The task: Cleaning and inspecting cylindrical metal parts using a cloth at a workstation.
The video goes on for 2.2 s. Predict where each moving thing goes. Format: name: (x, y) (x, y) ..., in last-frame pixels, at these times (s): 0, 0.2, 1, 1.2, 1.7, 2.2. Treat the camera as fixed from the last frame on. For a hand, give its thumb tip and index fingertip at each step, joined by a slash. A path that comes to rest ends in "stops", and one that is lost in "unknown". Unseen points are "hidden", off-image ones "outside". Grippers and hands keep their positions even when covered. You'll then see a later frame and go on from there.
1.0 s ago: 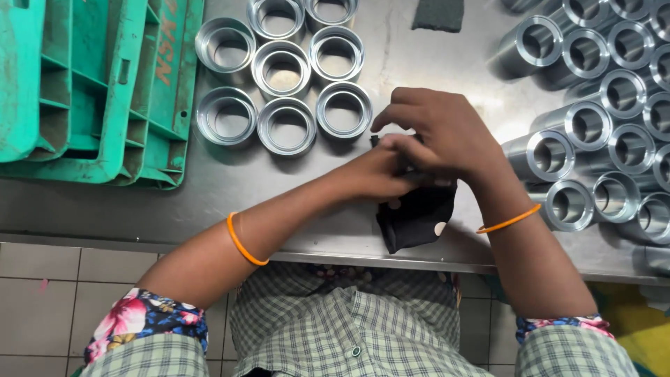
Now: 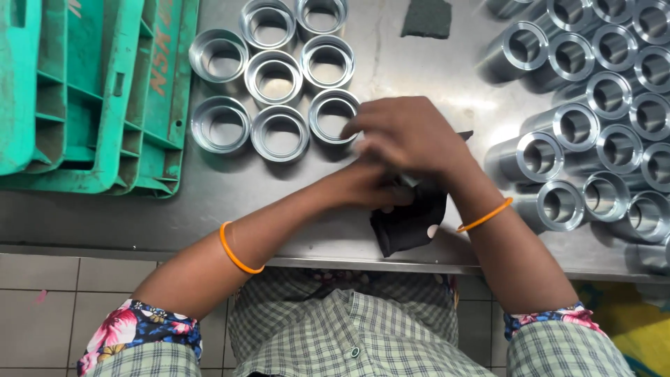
left hand: (404, 200)/(410, 159) (407, 196)/(416, 161) (411, 187)/(421, 154) (415, 191)/(423, 149) (411, 192)/(416, 160) (407, 193)/(409, 153)
right hand: (364, 135)/(357, 126) (396, 78)/(371, 100) (356, 140)/(351, 115) (393, 92)/(377, 96) (371, 130)/(361, 114) (426, 94)/(381, 102)

